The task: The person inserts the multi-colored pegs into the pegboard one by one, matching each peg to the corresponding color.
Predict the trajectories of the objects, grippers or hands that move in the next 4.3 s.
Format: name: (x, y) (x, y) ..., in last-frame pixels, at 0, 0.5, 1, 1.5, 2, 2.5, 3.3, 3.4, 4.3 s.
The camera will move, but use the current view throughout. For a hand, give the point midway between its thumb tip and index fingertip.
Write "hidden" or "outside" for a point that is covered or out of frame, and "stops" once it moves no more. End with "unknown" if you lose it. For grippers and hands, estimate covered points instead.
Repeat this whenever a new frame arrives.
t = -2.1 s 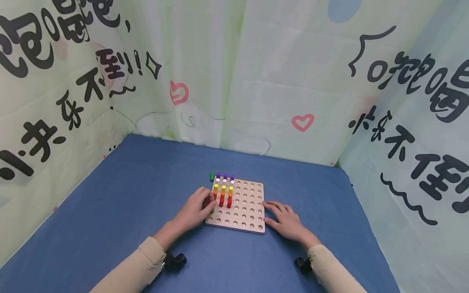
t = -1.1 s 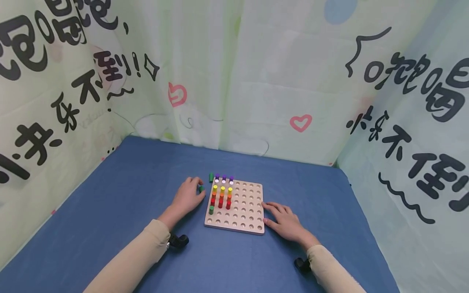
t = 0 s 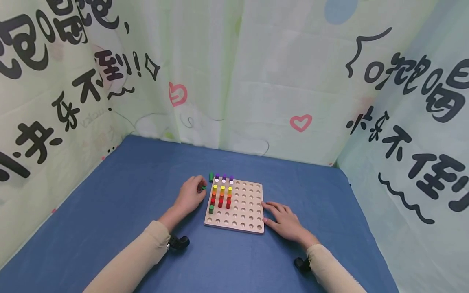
green peg: (202, 189) (205, 190) (215, 195) (219, 201) (220, 206) (219, 210) stops
left hand: (213, 187) (216, 189) (224, 193) (227, 197) (228, 202) (228, 206) (229, 207) (229, 206) (222, 183)

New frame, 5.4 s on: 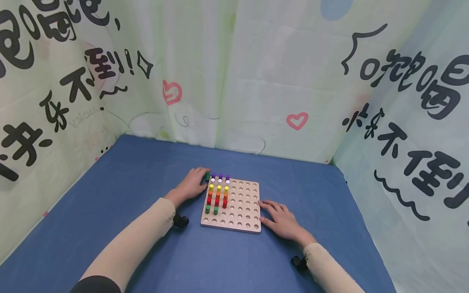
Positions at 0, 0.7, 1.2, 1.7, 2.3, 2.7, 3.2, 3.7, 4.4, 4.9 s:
green peg: (207, 177) (207, 175) (210, 177) (213, 179) (218, 180) (223, 187) (225, 199) (225, 208) (224, 212) (223, 213)
left hand: (217, 177) (217, 177) (217, 174) (221, 174) (226, 176) (231, 185) (234, 196) (234, 202) stops

